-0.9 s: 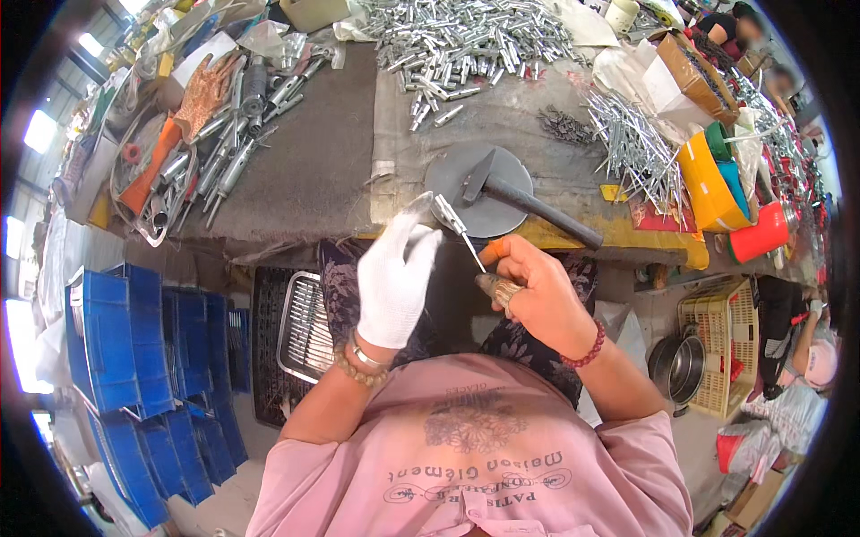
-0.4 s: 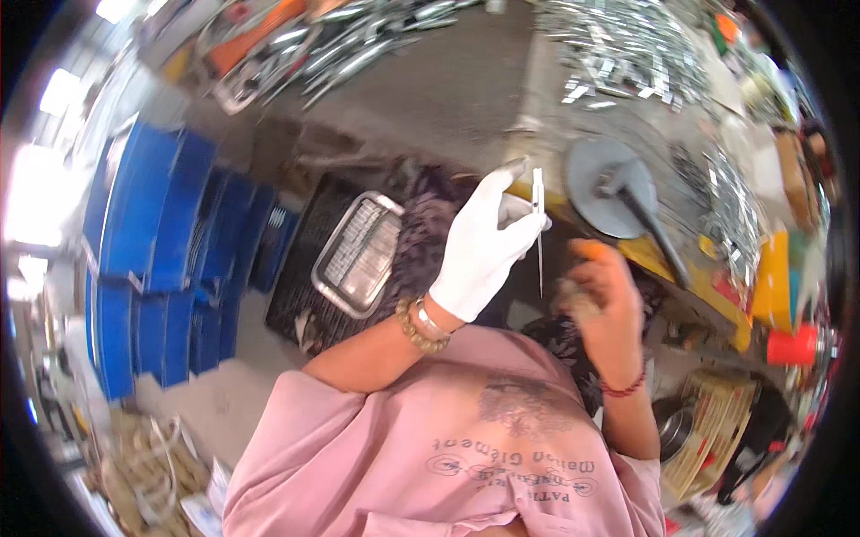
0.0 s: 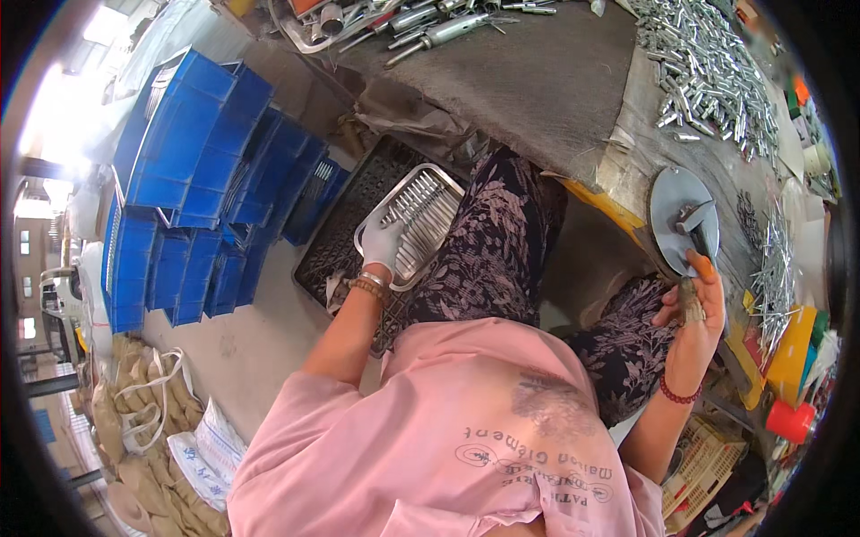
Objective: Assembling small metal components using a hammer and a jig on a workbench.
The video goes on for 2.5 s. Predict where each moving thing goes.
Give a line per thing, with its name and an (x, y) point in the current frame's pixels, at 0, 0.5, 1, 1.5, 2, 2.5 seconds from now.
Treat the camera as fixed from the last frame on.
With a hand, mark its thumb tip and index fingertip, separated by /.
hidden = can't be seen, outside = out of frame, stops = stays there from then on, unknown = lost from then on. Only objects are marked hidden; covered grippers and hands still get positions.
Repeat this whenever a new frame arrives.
black-framed eyeglasses: hidden hidden hidden hidden (631, 191) (546, 134)
left hand: (403, 220)/(386, 206) (405, 213)/(389, 206) (170, 262)/(219, 210) (322, 390)/(335, 370) (564, 114)/(561, 113) (512, 79)/(504, 79)
right hand: (685, 282)/(689, 253) (687, 289)/(690, 261) (749, 445)/(761, 412) (719, 463)/(742, 456) (685, 279)/(716, 232) (749, 367)/(768, 358)

